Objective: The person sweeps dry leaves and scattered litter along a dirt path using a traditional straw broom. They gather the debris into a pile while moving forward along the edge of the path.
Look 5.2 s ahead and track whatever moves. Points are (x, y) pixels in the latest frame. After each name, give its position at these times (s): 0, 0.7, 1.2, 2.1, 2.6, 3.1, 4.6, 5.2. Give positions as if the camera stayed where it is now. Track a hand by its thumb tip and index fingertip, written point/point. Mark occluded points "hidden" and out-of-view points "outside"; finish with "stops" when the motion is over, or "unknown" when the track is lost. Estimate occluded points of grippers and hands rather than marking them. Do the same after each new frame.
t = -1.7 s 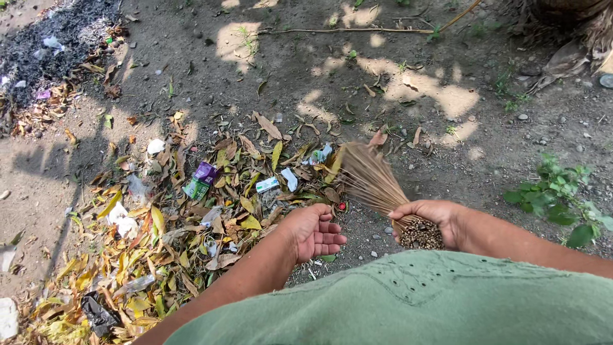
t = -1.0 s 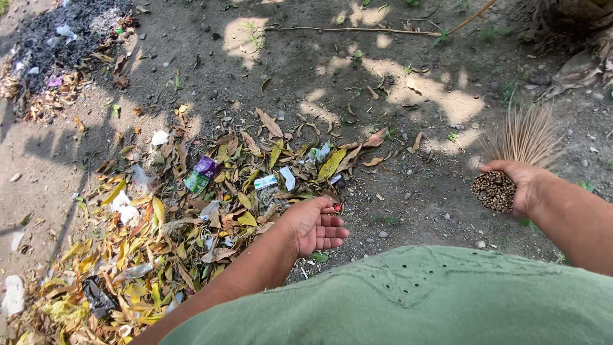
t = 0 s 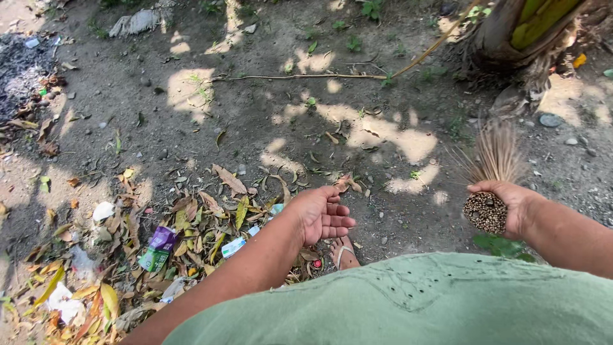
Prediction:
straw broom: (491, 182) (356, 145) (355, 137) (286, 101) (304, 176) (353, 245) (294, 140) (340, 291)
pile of dry leaves and litter: (153, 254) (153, 254) (153, 254) (153, 254) (153, 254) (153, 254) (180, 300) (199, 306)
left hand: (338, 186)/(337, 200) (294, 155)/(297, 165) (270, 164)/(275, 173) (276, 179)/(285, 183) (308, 224)/(318, 225) (322, 301)/(333, 297) (326, 271)/(336, 268) outside/(354, 341)
right hand: (469, 189)/(471, 196) (368, 158)/(370, 168) (350, 136)/(353, 146) (306, 108)/(311, 119) (344, 172)/(349, 179) (356, 233)/(367, 233) (312, 153)/(318, 155) (333, 279)/(353, 284)

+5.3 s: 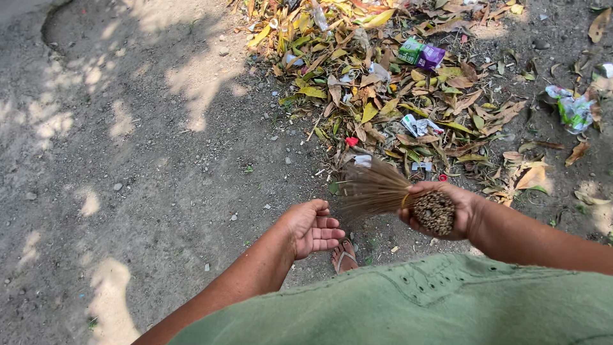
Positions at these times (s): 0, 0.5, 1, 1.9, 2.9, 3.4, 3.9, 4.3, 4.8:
straw broom: (393, 195) (394, 149) (361, 161) (316, 167) (303, 152) (382, 36) (307, 108) (368, 24) (304, 80)
pile of dry leaves and litter: (388, 81) (359, 78) (351, 73) (349, 58) (349, 58) (349, 11) (351, 17) outside outside
left hand: (325, 203)/(327, 213) (314, 190)/(315, 200) (279, 192)/(281, 201) (268, 178)/(270, 187) (260, 163)/(263, 172) (287, 121)/(289, 129) (280, 127)/(282, 134) (282, 110)/(284, 118) (277, 91)/(280, 100)
right hand: (408, 190)/(401, 208) (386, 169)/(385, 176) (375, 154)/(374, 166) (326, 158)/(327, 173) (317, 144)/(315, 160) (368, 66)/(369, 73) (320, 101)/(319, 115) (357, 52)/(359, 60) (316, 73)/(315, 91)

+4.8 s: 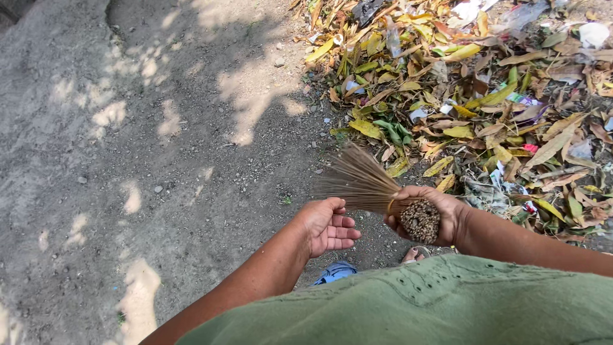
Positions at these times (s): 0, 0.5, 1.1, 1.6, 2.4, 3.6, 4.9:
straw broom: (378, 194) (448, 111) (357, 127) (364, 87) (368, 58) (323, 36) (320, 24)
pile of dry leaves and litter: (469, 105) (433, 63) (398, 52) (384, 38) (369, 33) outside outside
left hand: (342, 201)/(343, 212) (330, 172)/(330, 182) (285, 147)/(284, 155) (293, 133)/(296, 141) (260, 126)/(263, 133) (282, 81)/(284, 91) (286, 60)/(287, 68)
right hand: (398, 196)/(390, 207) (427, 140)/(429, 146) (369, 125)/(366, 137) (350, 106)/(349, 113) (351, 88)/(351, 95) (313, 57)/(312, 67) (330, 25)/(330, 36)

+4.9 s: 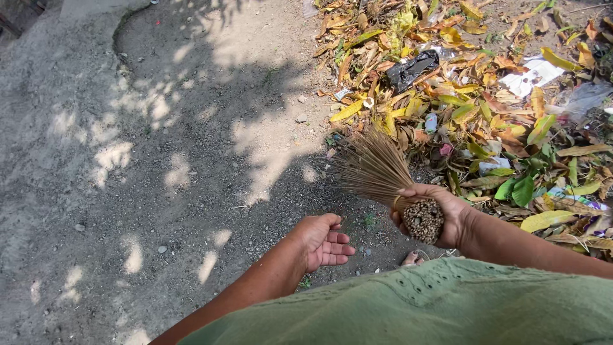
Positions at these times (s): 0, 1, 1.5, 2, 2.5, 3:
straw broom: (388, 184) (359, 172) (434, 88) (298, 135) (388, 73) (290, 110)
pile of dry leaves and litter: (479, 120) (479, 120) (428, 79) (384, 61) (373, 53) (362, 43)
left hand: (338, 218)/(338, 227) (344, 195)/(345, 202) (299, 156)/(300, 165) (280, 147)/(283, 154) (274, 140)/(277, 147) (265, 136)/(264, 142)
right hand: (403, 193)/(400, 198) (374, 184)/(368, 197) (407, 119)/(407, 125) (311, 137)/(308, 149) (366, 107)/(376, 109) (300, 116)/(301, 121)

